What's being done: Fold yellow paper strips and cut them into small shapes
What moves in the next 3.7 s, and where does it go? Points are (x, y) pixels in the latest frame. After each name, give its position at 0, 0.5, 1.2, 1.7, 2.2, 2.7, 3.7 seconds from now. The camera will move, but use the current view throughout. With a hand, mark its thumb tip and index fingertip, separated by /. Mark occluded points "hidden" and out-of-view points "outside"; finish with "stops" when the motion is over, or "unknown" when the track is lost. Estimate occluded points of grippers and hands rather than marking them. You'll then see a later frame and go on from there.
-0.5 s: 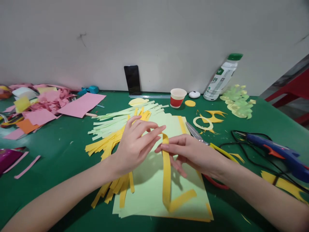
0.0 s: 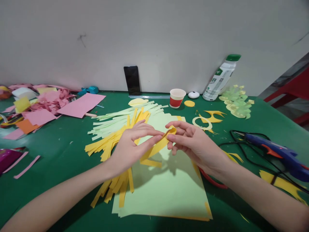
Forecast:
long yellow paper strip: (158, 147) (161, 140) (156, 141) (158, 148) (176, 153) (173, 150) (173, 152)
left hand: (162, 136)/(164, 141) (162, 140)/(161, 141) (161, 139)/(160, 148) (163, 145)/(163, 157) (158, 136)/(166, 139) (166, 146)/(169, 144) (162, 152)/(174, 146)
right hand: (165, 136)/(165, 128) (160, 148)/(166, 138) (165, 146)/(167, 145) (160, 147)/(167, 144) (168, 147)/(177, 142) (164, 150)/(172, 146) (170, 148)/(174, 153)

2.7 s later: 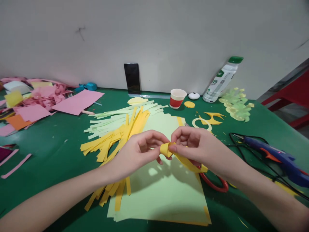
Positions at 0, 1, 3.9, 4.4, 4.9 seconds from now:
long yellow paper strip: (174, 152) (174, 155) (190, 206) (189, 209) (189, 211)
left hand: (167, 148)/(170, 146) (162, 154)/(175, 148) (182, 189)/(178, 185) (183, 190)/(178, 186) (184, 192)/(179, 188)
right hand: (165, 152)/(173, 149) (171, 151)/(176, 156) unknown

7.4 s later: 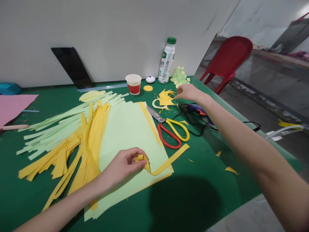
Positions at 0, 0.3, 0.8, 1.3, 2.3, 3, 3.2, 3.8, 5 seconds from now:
triangular yellow paper scrap: (231, 170) (231, 170) (229, 169) (203, 162) (192, 164) (165, 95) hidden hidden hidden
tiny yellow paper scrap: (219, 153) (219, 153) (229, 168) (202, 160) hidden hidden hidden hidden hidden
thin yellow paper scrap: (184, 122) (184, 122) (184, 122) (184, 122) (184, 122) (184, 122) (184, 122) (184, 109) hidden
blue hot glue gun: (200, 111) (200, 111) (200, 111) (200, 111) (200, 111) (200, 111) (200, 111) hidden (207, 110)
right hand: (170, 94)/(171, 94) (206, 139)/(199, 139) (232, 171)/(224, 172) (203, 158)/(200, 161) (195, 161)/(191, 167) (167, 91)/(167, 92) (178, 102)/(177, 102) (185, 110)/(188, 110) (207, 117)/(210, 114)

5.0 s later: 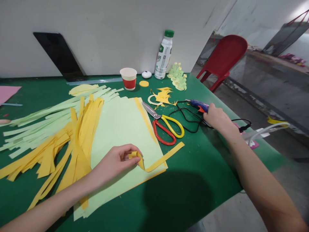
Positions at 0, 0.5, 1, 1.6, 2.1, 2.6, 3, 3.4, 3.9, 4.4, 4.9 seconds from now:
right hand: (202, 114)/(205, 111) (190, 105)/(191, 100) (187, 106)/(189, 101) unknown

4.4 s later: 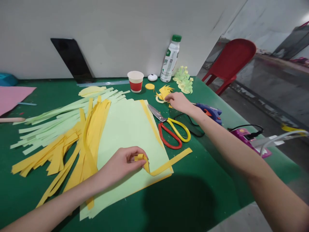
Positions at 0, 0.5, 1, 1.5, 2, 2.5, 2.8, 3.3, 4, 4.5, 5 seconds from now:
long yellow paper strip: (154, 173) (154, 173) (154, 173) (154, 173) (143, 155) (131, 150) (131, 150) (133, 144) (131, 144) (131, 148) (132, 144)
left hand: (148, 160)/(147, 162) (148, 160)/(148, 162) (149, 160)/(148, 163) (149, 161)/(148, 163) (139, 145)/(137, 145) (134, 143)/(132, 137) (136, 151)/(132, 133) (126, 139)/(125, 147) (122, 134)/(121, 140) (124, 139)/(119, 147) (122, 136)/(118, 146)
right hand: (160, 103)/(159, 102) (160, 104)/(159, 103) (169, 102)/(169, 99) (177, 98)/(174, 97) (148, 127)/(146, 133) (128, 146)/(134, 154) (130, 145)/(135, 153) (125, 154)/(139, 157) (125, 159)/(139, 164) (125, 155)/(135, 171) (130, 147)/(139, 167)

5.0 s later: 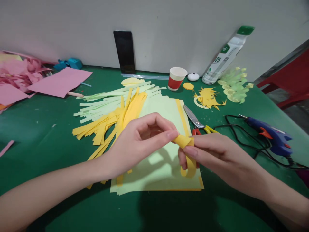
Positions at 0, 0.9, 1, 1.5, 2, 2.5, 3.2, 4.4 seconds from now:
long yellow paper strip: (186, 144) (179, 149) (180, 150) (184, 153) (183, 157) (183, 142) (179, 149) (173, 146)
left hand: (180, 132)/(174, 142) (185, 157)/(188, 154) (184, 155)/(185, 152) (183, 154)/(183, 150) (182, 155)/(181, 156) (190, 151)/(183, 142) (189, 157)/(180, 175) (179, 149)/(178, 152)
right hand: (178, 146)/(184, 170) (179, 156)/(193, 175) (180, 156)/(194, 175) (183, 157)/(197, 175) (182, 161)/(197, 179) (183, 146)/(193, 168) (182, 148)/(184, 164) (179, 154)/(185, 166)

